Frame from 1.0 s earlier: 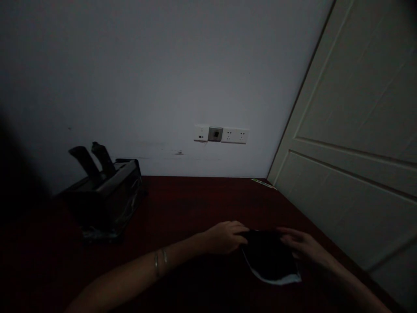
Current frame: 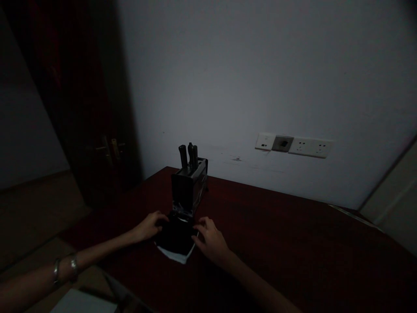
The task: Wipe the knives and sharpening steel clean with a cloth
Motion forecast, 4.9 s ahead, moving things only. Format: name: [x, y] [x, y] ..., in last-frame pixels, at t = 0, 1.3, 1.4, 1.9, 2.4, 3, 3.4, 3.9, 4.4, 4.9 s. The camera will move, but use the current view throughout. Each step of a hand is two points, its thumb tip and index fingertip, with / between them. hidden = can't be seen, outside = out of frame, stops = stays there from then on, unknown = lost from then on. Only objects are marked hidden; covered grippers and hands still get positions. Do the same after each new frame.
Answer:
steel cleaver with black handle: [184, 163] [184, 161] [184, 161] [184, 161] [183, 158] [179, 143] [175, 126] [208, 140] [255, 177] [265, 194]
left hand: [158, 229]/[169, 222] [184, 160]/[188, 151] [185, 161]/[189, 154] [186, 159]/[188, 156] [185, 150]/[187, 147] [182, 123]/[184, 121] [179, 100]/[182, 99] [218, 105]/[219, 103] [269, 177]/[270, 168] [273, 195]/[282, 187]
right hand: [195, 238]/[193, 229] [242, 235]/[239, 223] [242, 235]/[239, 223] [242, 235]/[238, 224] [242, 235]/[237, 224] [241, 235]/[236, 224] [242, 235]/[237, 225] [274, 187]/[261, 190] [277, 190]/[261, 198] [280, 193]/[273, 193]

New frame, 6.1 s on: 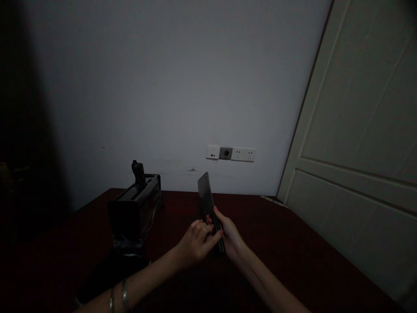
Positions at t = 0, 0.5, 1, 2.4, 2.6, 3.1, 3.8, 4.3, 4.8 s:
black and white cloth: [111, 275] [111, 275] [114, 289] [215, 219] [218, 223] [212, 217] [218, 221] [214, 217] [210, 210]
steel cleaver with black handle: [209, 207] [211, 215] [211, 224] [219, 233] [217, 234] [216, 231] [213, 229] [216, 234] [212, 234]
left hand: [210, 240]/[221, 233] [164, 276]/[179, 260] [96, 273]/[91, 274] [207, 212]/[213, 205] [212, 225]/[221, 221] [211, 223]/[220, 211] [217, 230]/[223, 211] [218, 224]/[219, 204] [214, 213]/[214, 196]
right hand: [213, 206]/[209, 218] [217, 217]/[216, 224] [217, 228]/[216, 234] [223, 233]/[217, 241] [221, 233]/[215, 243] [222, 233]/[217, 245] [222, 234]/[217, 248] [222, 235]/[217, 248] [220, 237]/[215, 250]

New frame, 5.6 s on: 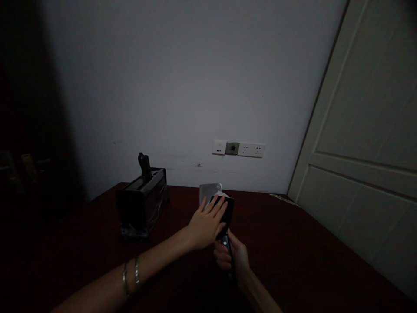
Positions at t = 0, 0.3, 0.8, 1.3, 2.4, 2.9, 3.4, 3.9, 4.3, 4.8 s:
black and white cloth: [222, 214] [211, 199] [212, 201] [205, 197] [216, 216] [223, 214] [216, 204] [224, 212] [210, 192] [203, 196]
steel cleaver with black handle: [216, 223] [212, 227] [214, 228] [213, 224] [223, 225] [217, 224] [213, 231] [216, 224] [212, 228] [216, 223]
left hand: [225, 222]/[227, 203] [216, 203]/[216, 187] [217, 207]/[216, 190] [209, 203]/[211, 187] [218, 229]/[223, 208] [224, 233]/[231, 209] [221, 213]/[223, 193] [227, 223]/[231, 203] [213, 198]/[217, 181] [205, 203]/[209, 187]

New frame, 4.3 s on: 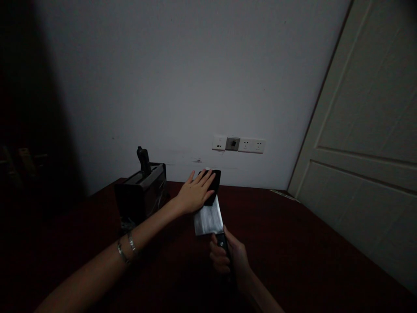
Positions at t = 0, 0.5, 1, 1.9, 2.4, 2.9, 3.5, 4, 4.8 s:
black and white cloth: [210, 186] [203, 190] [215, 209] [206, 196] [211, 202] [220, 208] [221, 211] [212, 195] [206, 187]
steel cleaver with black handle: [211, 221] [216, 216] [225, 216] [215, 219] [216, 224] [217, 220] [216, 220] [211, 223] [217, 216]
left hand: [213, 192]/[216, 175] [204, 197]/[209, 181] [217, 224]/[223, 203] [212, 202]/[210, 185] [217, 210]/[216, 190] [226, 220]/[224, 194] [225, 227]/[225, 197] [219, 202]/[216, 182] [211, 193]/[211, 176]
right hand: [223, 227]/[218, 242] [227, 224]/[223, 237] [232, 221]/[228, 235] [224, 225]/[220, 237] [224, 225]/[220, 239] [226, 223]/[221, 237] [226, 225]/[223, 238] [222, 229]/[219, 244] [229, 223]/[225, 237]

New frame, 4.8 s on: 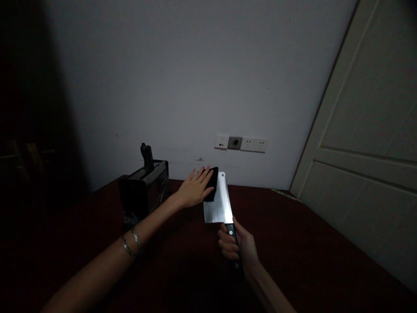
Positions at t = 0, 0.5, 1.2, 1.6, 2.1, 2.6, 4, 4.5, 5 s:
black and white cloth: [208, 183] [218, 206] [225, 203] [228, 205] [220, 195] [211, 181] [226, 205] [215, 184] [206, 177]
steel cleaver with black handle: [220, 211] [228, 211] [220, 213] [222, 213] [218, 219] [217, 212] [221, 214] [213, 219] [218, 212]
left hand: [213, 189]/[214, 172] [222, 218]/[226, 195] [233, 214]/[232, 190] [231, 219]/[236, 193] [226, 204]/[225, 182] [216, 185]/[217, 171] [231, 219]/[232, 192] [222, 188]/[221, 172] [210, 178]/[212, 165]
right hand: [232, 218]/[227, 231] [235, 216]/[231, 228] [232, 217]/[229, 233] [233, 218]/[229, 228] [228, 220]/[223, 235] [229, 220]/[225, 234] [233, 218]/[229, 232] [224, 224]/[220, 239] [230, 219]/[226, 234]

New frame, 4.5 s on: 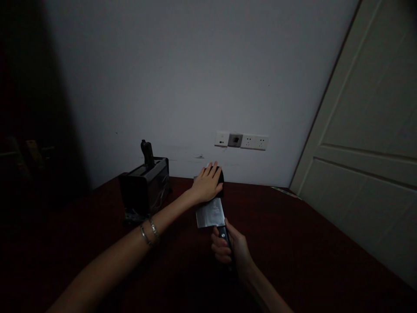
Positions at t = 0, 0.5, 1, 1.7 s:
black and white cloth: [215, 181] [206, 174] [212, 194] [211, 211]
steel cleaver with black handle: [212, 215] [217, 208] [228, 204] [230, 201]
left hand: [222, 185]/[221, 169] [210, 175]/[212, 162] [215, 203]/[222, 186] [207, 227]/[218, 218]
right hand: [223, 220]/[219, 235] [230, 215]/[226, 230] [237, 211]/[235, 224] [238, 208]/[236, 218]

